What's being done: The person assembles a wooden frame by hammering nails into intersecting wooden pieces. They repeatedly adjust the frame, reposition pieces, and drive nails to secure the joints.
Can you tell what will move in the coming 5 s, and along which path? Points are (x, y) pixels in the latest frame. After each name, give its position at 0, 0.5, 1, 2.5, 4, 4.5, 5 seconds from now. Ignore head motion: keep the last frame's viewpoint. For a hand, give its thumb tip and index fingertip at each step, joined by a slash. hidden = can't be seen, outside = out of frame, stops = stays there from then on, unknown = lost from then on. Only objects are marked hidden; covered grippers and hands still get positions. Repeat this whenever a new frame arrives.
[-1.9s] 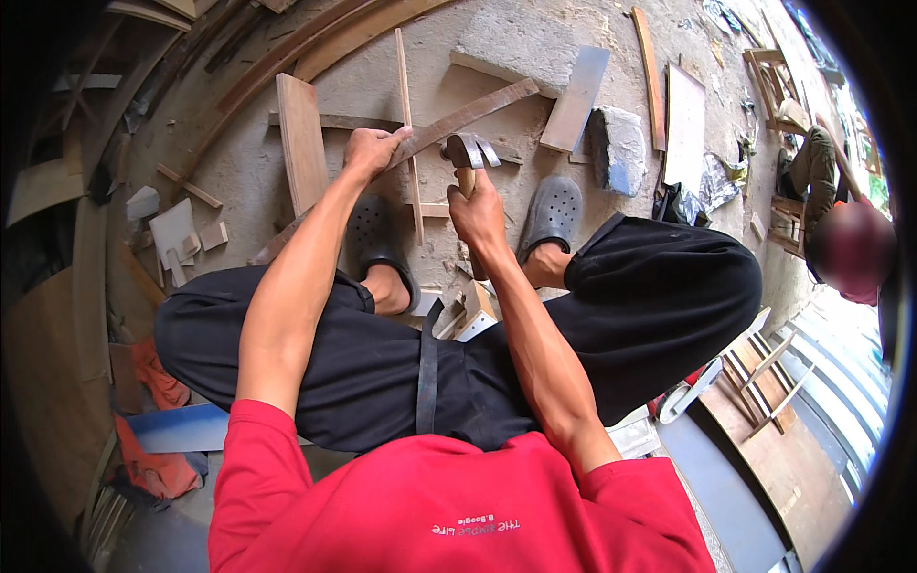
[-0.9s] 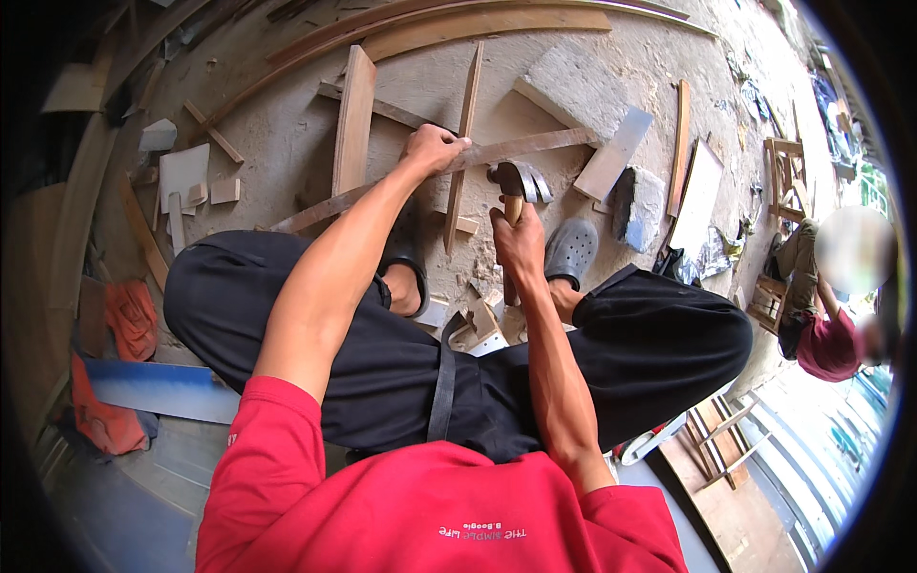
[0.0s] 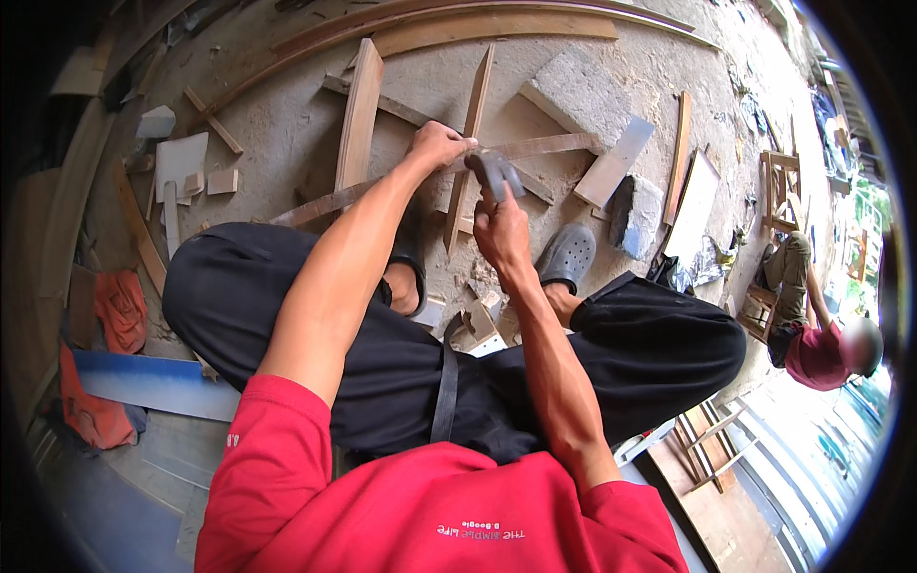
claw hammer with wooden handle: (494, 195) (511, 200) (510, 203) (507, 197) (502, 207) (500, 214) (495, 223)
left hand: (474, 145)/(460, 148) (466, 135)/(449, 149) (432, 140)/(421, 162) (432, 139)/(420, 158) (454, 135)/(429, 149) (453, 172)/(445, 119) (441, 206)/(428, 167)
right hand: (482, 204)/(491, 190) (495, 200)/(503, 187) (494, 203)/(504, 192) (491, 205)/(495, 192) (492, 218)/(500, 200) (485, 213)/(491, 214) (490, 230)/(490, 229)

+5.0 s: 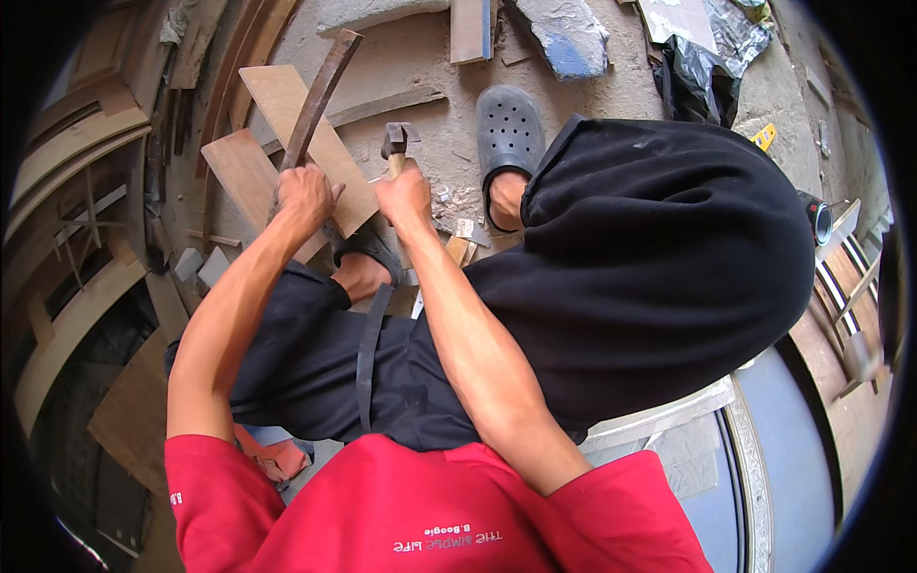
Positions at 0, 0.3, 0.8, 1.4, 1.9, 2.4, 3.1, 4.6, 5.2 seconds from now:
claw hammer with wooden handle: (397, 163) (412, 149) (376, 166) (294, 193) (232, 229) (252, 220) (326, 181) (424, 176) (443, 198)
wooden frame of boards and cross strips: (295, 160) (297, 150) (289, 168) (314, 167) (317, 168) (316, 166) (318, 157) (314, 143) (312, 154)
left hand: (344, 187)/(311, 170) (338, 187)/(305, 191) (285, 159)/(282, 165) (294, 161)/(316, 183) (296, 160)/(318, 182) (293, 160)/(315, 181) (293, 158)/(312, 176) (307, 119)/(312, 146) (295, 129)/(316, 149)
right hand: (389, 177)/(401, 170) (403, 162)/(415, 157) (373, 164)/(395, 163) (326, 173)/(340, 158) (275, 182)/(280, 169) (296, 182)/(297, 169) (363, 172)/(375, 158) (421, 180)/(441, 176) (460, 192)/(470, 184)

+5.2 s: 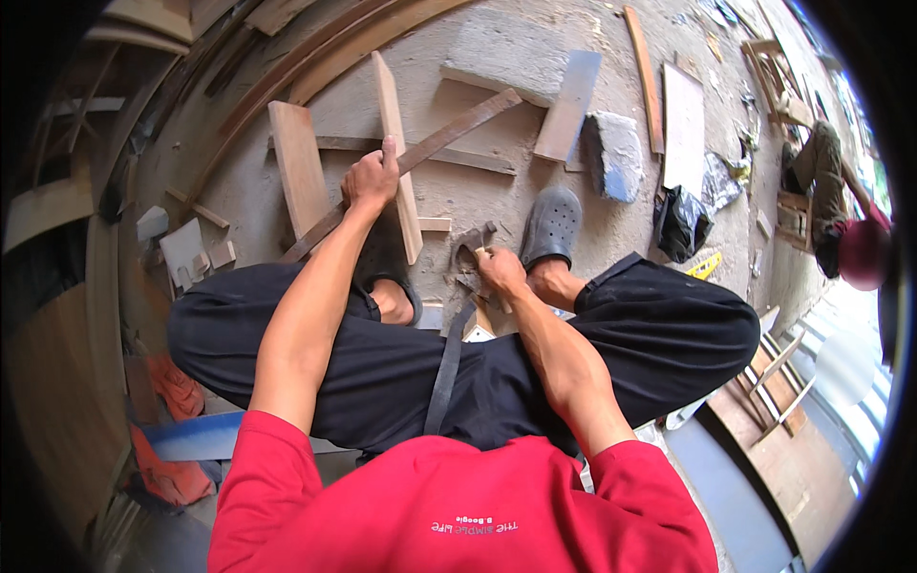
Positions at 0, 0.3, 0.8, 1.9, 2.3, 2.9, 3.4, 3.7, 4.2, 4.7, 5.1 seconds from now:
left hand: (393, 139)/(385, 167) (369, 144)/(380, 167) (371, 166)/(368, 163) (395, 158)/(402, 153) (394, 160)/(399, 157) (388, 155)/(386, 148) (395, 157)/(396, 150) stops
right hand: (483, 257)/(488, 252) (512, 226)/(514, 226) (512, 222)/(523, 221) (408, 155)/(409, 147) (407, 155)/(407, 149) (407, 155)/(405, 149) (414, 163)/(392, 150) (419, 166)/(397, 147) (480, 254)/(498, 248) (488, 268)/(502, 256) (488, 262)/(499, 252)

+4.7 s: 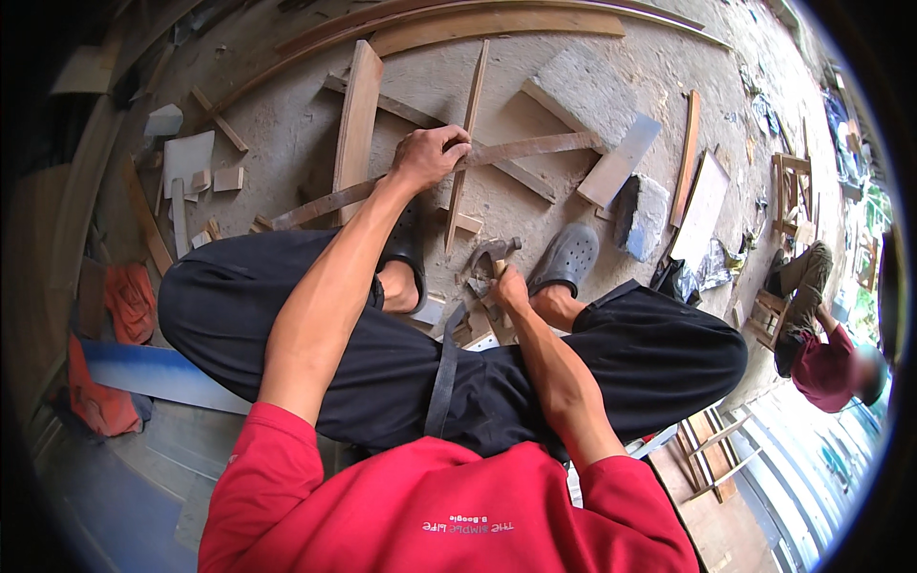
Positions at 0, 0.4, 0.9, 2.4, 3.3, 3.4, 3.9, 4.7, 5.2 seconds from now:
claw hammer with wooden handle: (500, 268) (501, 266) (528, 242) (493, 185) (517, 187) (521, 191) (517, 188) (497, 181) (492, 190)
left hand: (468, 146)/(464, 139) (472, 148)/(468, 141) (467, 151)/(465, 144) (467, 156)/(467, 147) (423, 145)/(407, 172) (428, 147)/(407, 175) (422, 148)/(396, 177) stops
right hand: (492, 279)/(507, 272) (493, 273)/(505, 267) (512, 234)/(525, 238) (482, 183)/(494, 176) (499, 191)/(510, 196) (501, 193)/(512, 203) (495, 194)/(506, 216) (477, 190)/(481, 203) (481, 198)/(491, 203)

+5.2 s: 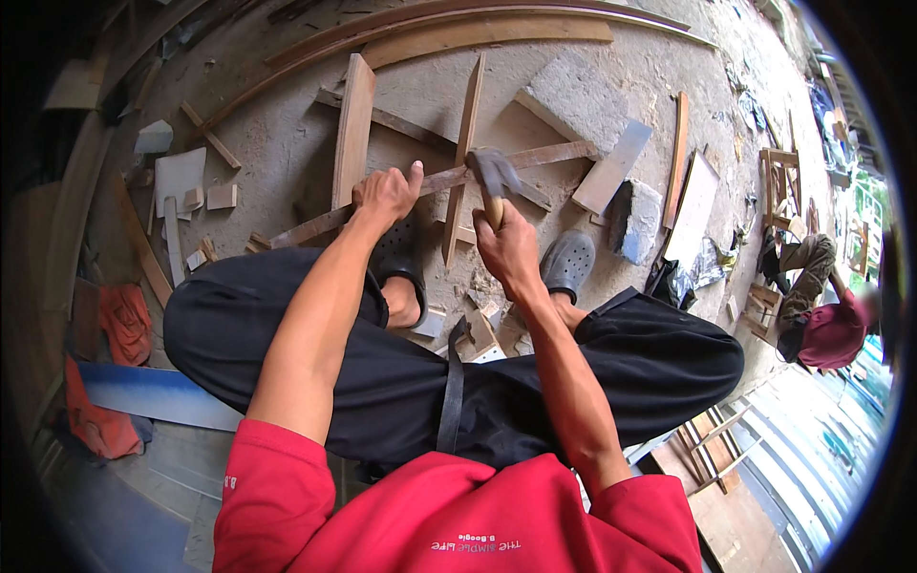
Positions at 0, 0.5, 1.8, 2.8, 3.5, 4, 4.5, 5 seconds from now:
claw hammer with wooden handle: (494, 205) (492, 196) (482, 206) (503, 203) (509, 197) (510, 185) (495, 198) (492, 192)
right hand: (481, 212)/(490, 216) (480, 209)/(488, 211) (483, 220)/(494, 219) (478, 206)/(485, 222) (480, 200)/(487, 218) (482, 190)/(490, 204) (483, 211)/(492, 208) (483, 213)/(489, 206)

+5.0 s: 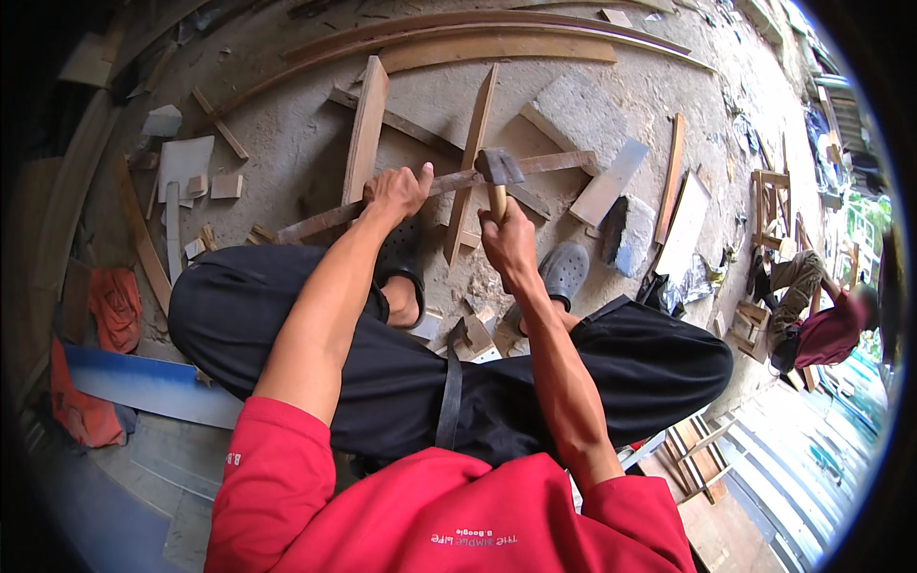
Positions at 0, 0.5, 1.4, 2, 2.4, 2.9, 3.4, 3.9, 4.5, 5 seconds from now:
claw hammer with wooden handle: (499, 198) (506, 192) (489, 224) (506, 225) (458, 230) (487, 212) (504, 216) (498, 213) (507, 196) (509, 200)
right hand: (489, 216)/(495, 210) (491, 208)/(501, 203) (483, 240)/(494, 229) (489, 230)/(503, 231) (464, 242)/(476, 236) (484, 223)/(505, 222) (491, 214)/(495, 222) (489, 218)/(494, 222) (490, 204)/(496, 211) (491, 208)/(493, 204)

